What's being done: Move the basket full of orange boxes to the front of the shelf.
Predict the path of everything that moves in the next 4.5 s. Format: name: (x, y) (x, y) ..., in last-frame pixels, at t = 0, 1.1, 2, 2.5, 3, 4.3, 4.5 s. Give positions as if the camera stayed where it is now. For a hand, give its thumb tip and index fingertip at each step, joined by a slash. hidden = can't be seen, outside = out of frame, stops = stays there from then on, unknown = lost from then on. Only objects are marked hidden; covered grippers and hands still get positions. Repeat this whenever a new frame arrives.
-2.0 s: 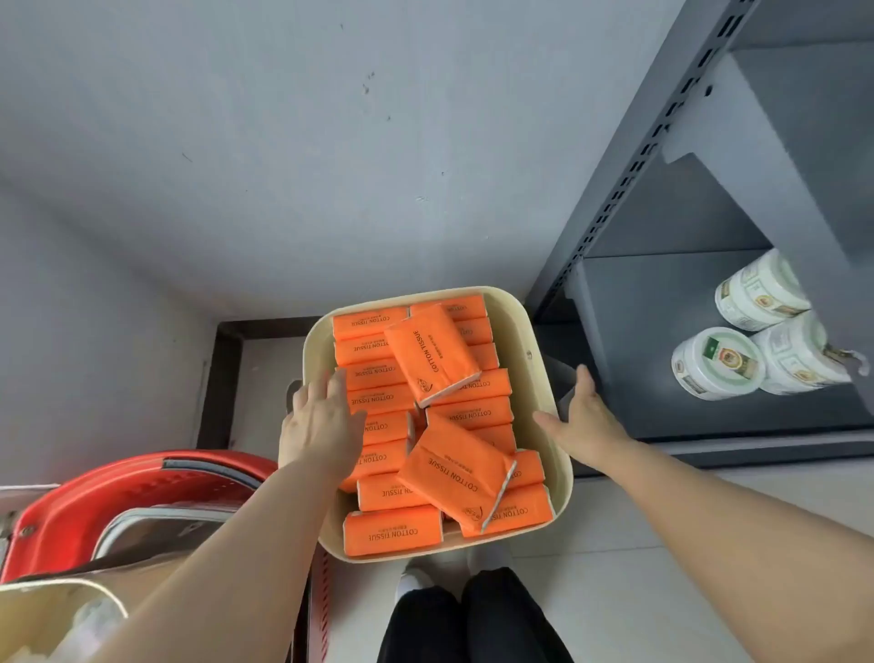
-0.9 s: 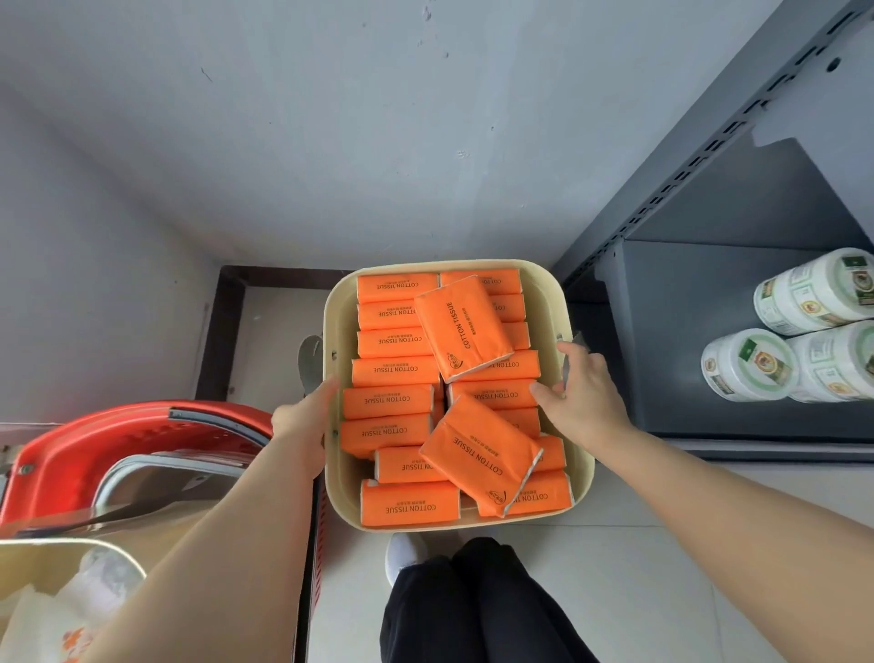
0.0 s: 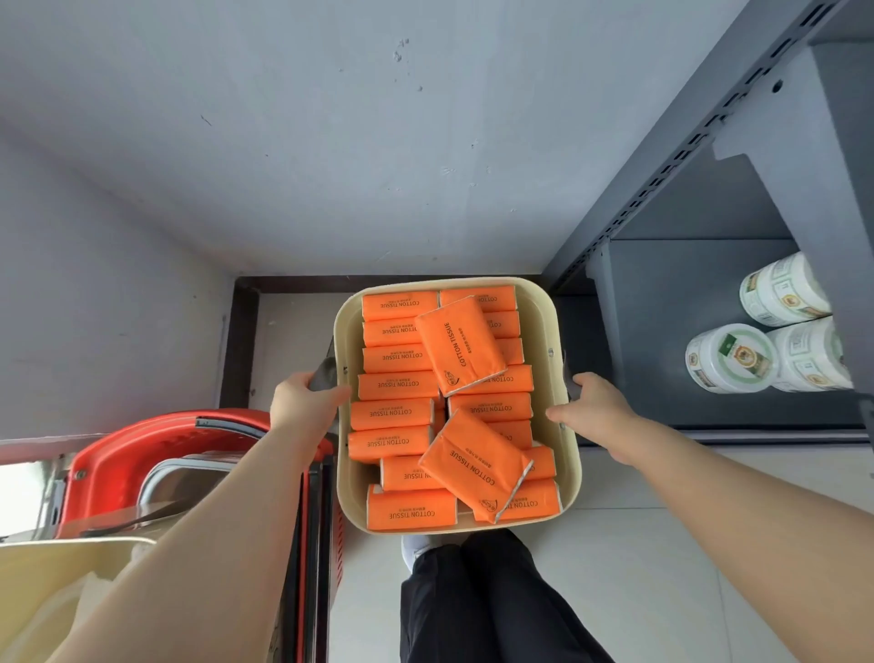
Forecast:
beige basket with handles: (457, 405) outside outside outside outside hidden hidden
orange tissue pack: (477, 465) outside outside outside outside hidden hidden
orange tissue pack: (462, 344) (716, 637) outside outside hidden hidden hidden
orange tissue pack: (392, 413) outside outside outside outside hidden hidden
orange tissue pack: (493, 406) outside outside outside outside hidden hidden
orange tissue pack: (397, 385) (571, 650) outside outside outside hidden hidden
orange tissue pack: (500, 380) outside outside outside outside hidden hidden
orange tissue pack: (395, 358) (594, 608) outside outside hidden hidden hidden
orange tissue pack: (509, 351) (778, 662) outside outside outside hidden hidden
left hand: (351, 386)/(335, 384) (510, 603)/(472, 561) outside outside outside unknown
right hand: (554, 411)/(579, 372) outside outside unknown

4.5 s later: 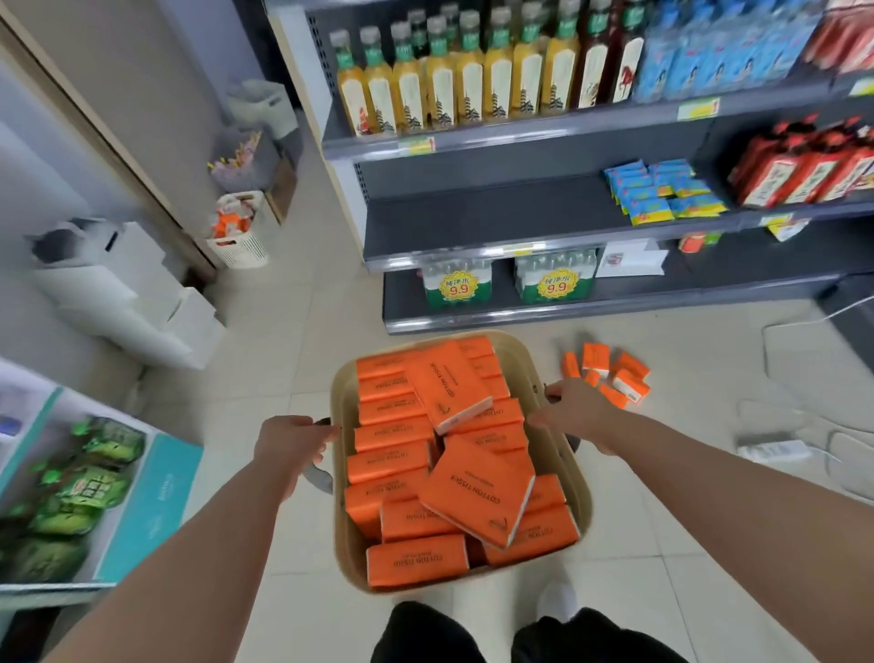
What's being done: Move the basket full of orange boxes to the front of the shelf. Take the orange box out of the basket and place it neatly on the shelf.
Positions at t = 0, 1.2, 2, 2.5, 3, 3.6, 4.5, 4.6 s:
beige basket with handles: (457, 461) (471, 266) (438, 301) (425, 315) (434, 336) (434, 348) stops
orange tissue pack: (477, 492) (486, 287) (448, 326) (435, 338) (441, 350) (438, 360) stops
orange tissue pack: (448, 385) (461, 223) (436, 268) (424, 285) (431, 307) (431, 320) stops
orange tissue pack: (389, 461) (427, 286) (404, 315) (396, 328) (405, 342) (405, 351) stops
orange tissue pack: (490, 439) (490, 252) (454, 296) (441, 311) (446, 329) (448, 341) stops
orange tissue pack: (393, 433) (429, 265) (408, 298) (398, 312) (408, 329) (408, 340) stops
orange tissue pack: (492, 414) (489, 238) (456, 284) (443, 299) (447, 319) (448, 331) hidden hidden
orange tissue pack: (391, 410) (426, 244) (407, 282) (397, 297) (408, 317) (408, 328) stops
orange tissue pack: (496, 390) (490, 224) (459, 271) (445, 288) (449, 310) (450, 321) hidden hidden
left hand: (332, 442)/(309, 441) (397, 261)/(389, 255) (384, 288)/(380, 292) (376, 303)/(368, 301) (389, 323)/(387, 324) (390, 330)/(382, 330) (407, 314)/(405, 307) (404, 317)/(404, 311)
right hand: (526, 419)/(543, 424) (506, 236)/(514, 237) (469, 278)/(473, 285) (458, 295)/(466, 296) (452, 318)/(465, 321) (461, 328)/(465, 329) (432, 320)/(444, 317) (431, 323)/(444, 318)

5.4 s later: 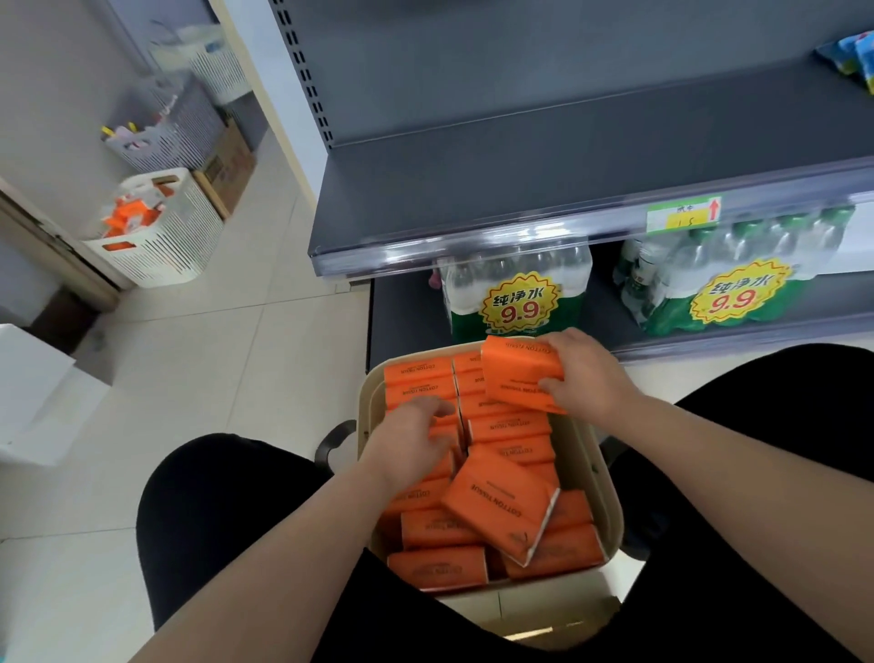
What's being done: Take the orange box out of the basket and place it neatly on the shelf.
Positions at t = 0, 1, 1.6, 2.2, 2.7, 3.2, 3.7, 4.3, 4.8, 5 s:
orange tissue pack: (500, 503) (420, 345) (333, 162) (359, 123) (349, 114) (344, 91) stops
orange tissue pack: (523, 373) (532, 282) (447, 160) (434, 155) (419, 145) (340, 138) (357, 136) (354, 126) stops
left hand: (451, 429)/(455, 401) (409, 353)/(396, 325) (308, 157)/(302, 149) (328, 122)/(338, 97) (316, 107)/(307, 84) (279, 146)/(270, 122) (330, 134)/(325, 116) (319, 146)/(310, 128) (409, 372)/(412, 340) (422, 423)/(424, 390)
right hand: (538, 379)/(534, 334) (567, 286)/(555, 236) (467, 132)/(449, 96) (446, 126)/(423, 94) (424, 119)/(405, 88) (349, 114)/(329, 88) (365, 117)/(352, 78) (378, 141)/(377, 91) (474, 357)/(465, 318) (506, 423)/(492, 398)

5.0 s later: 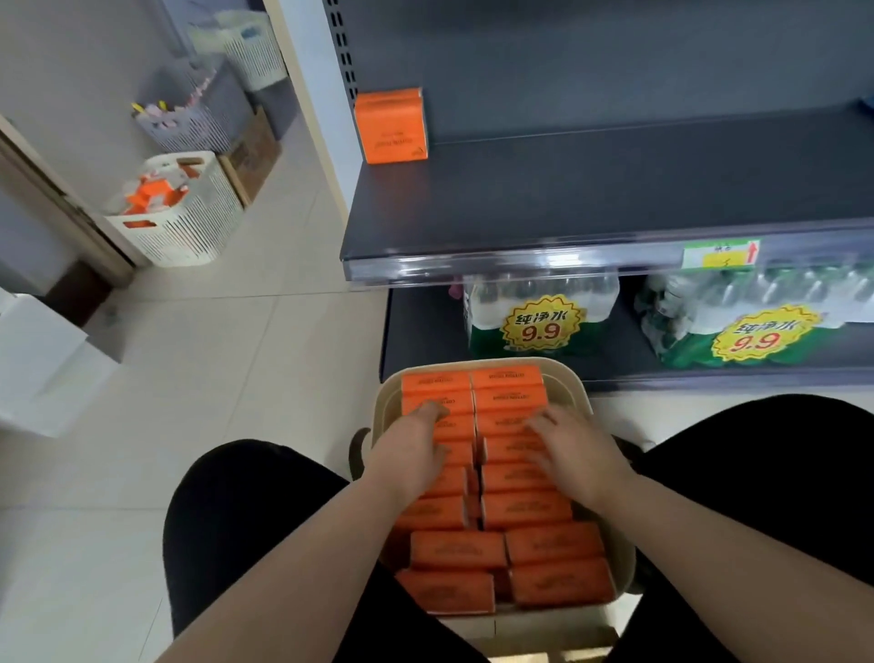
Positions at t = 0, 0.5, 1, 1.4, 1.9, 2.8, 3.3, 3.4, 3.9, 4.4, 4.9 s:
orange tissue pack: (434, 480) (434, 480) (436, 480) (435, 480) (441, 475) (392, 192) (394, 163) (395, 158) (399, 139) (386, 119) (386, 119)
orange tissue pack: (520, 476) (521, 477) (513, 468) (515, 431) (523, 421) (520, 182) (479, 170) (474, 173) (458, 172) (386, 153) (386, 155)
left hand: (442, 440)/(446, 406) (430, 434)/(431, 407) (422, 437)/(423, 409) (419, 465)/(427, 467) (428, 472)/(430, 455) (357, 194)/(354, 154) (370, 146)/(379, 120) (371, 138)/(382, 112) (373, 121)/(370, 88) (316, 154)/(311, 122) (344, 154)/(336, 117)
right hand: (526, 448)/(513, 420) (525, 471)/(513, 453) (516, 467)/(518, 448) (521, 429)/(504, 390) (538, 429)/(516, 381) (554, 194)/(531, 135) (505, 170)/(475, 124) (497, 169)/(470, 126) (474, 168)/(452, 128) (401, 145)/(379, 110) (395, 151)/(387, 105)

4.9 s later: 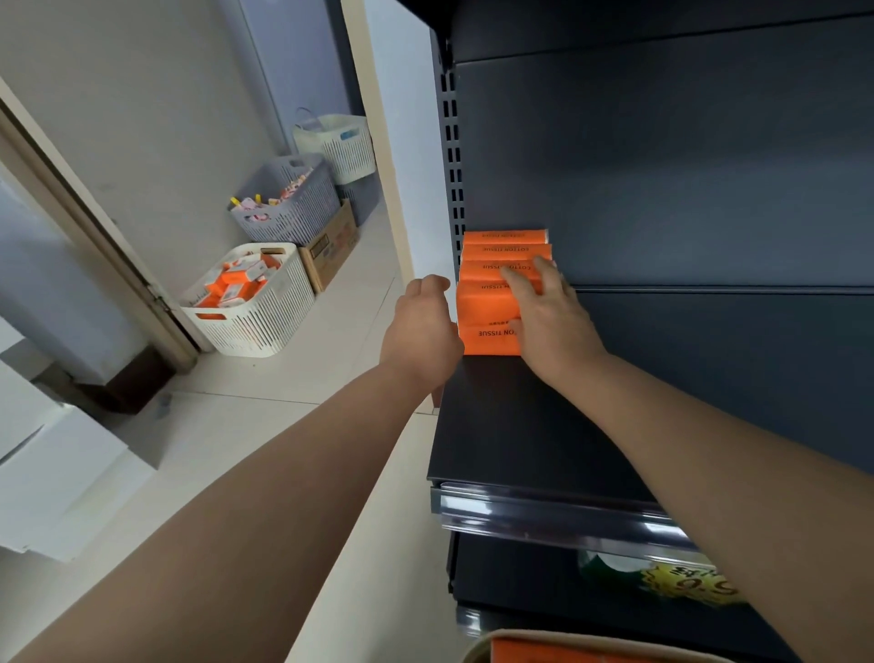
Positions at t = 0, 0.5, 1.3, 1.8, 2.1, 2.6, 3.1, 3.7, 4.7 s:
orange tissue pack: outside outside outside outside outside outside outside (527, 409) (504, 320)
orange tissue pack: outside outside outside outside outside outside outside (710, 447) (512, 404)
left hand: (447, 322)/(442, 273) (458, 432)/(467, 377) outside outside outside outside outside/(544, 641) (493, 396)/(509, 351) (400, 424)/(400, 375)
right hand: (514, 318)/(510, 260) (601, 432)/(588, 362) outside outside outside outside outside (762, 464)/(724, 378) (535, 399)/(504, 344)

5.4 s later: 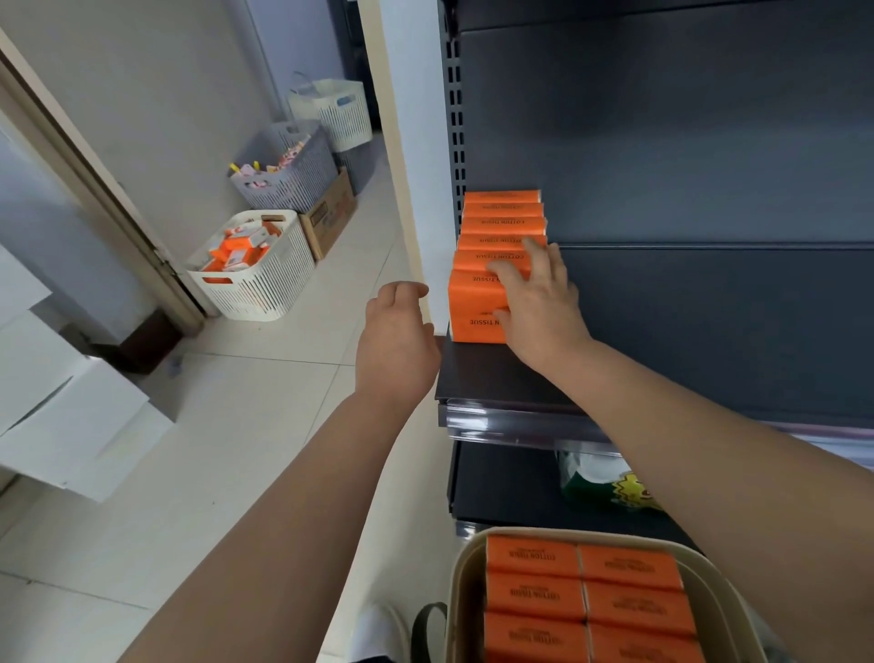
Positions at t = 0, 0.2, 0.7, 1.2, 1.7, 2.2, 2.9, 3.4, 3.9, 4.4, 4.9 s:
orange tissue pack: (489, 306) (492, 306) (492, 288) stops
orange tissue pack: (535, 638) (535, 638) (535, 638) (540, 651) (541, 653) (549, 629) (514, 348) (507, 334) (491, 308) stops
orange tissue pack: (645, 648) (645, 648) (645, 648) (636, 662) outside (668, 636) (659, 389) (600, 363) (489, 363) stops
left hand: (420, 320)/(418, 282) (432, 340)/(431, 299) (527, 622)/(541, 573) (532, 634)/(545, 592) (543, 654)/(548, 625) (525, 648)/(522, 607) (487, 343)/(488, 306) (498, 322)/(500, 278) (386, 343)/(408, 295) (454, 371)/(441, 323) (454, 369)/(425, 304)
right hand: (497, 308)/(494, 259) (515, 337)/(512, 269) (659, 609)/(630, 539) outside/(629, 626) outside outside/(695, 628) (728, 418)/(704, 352) (637, 370)/(626, 316) (507, 353)/(494, 315) (498, 370)/(497, 330) (516, 397)/(506, 328)

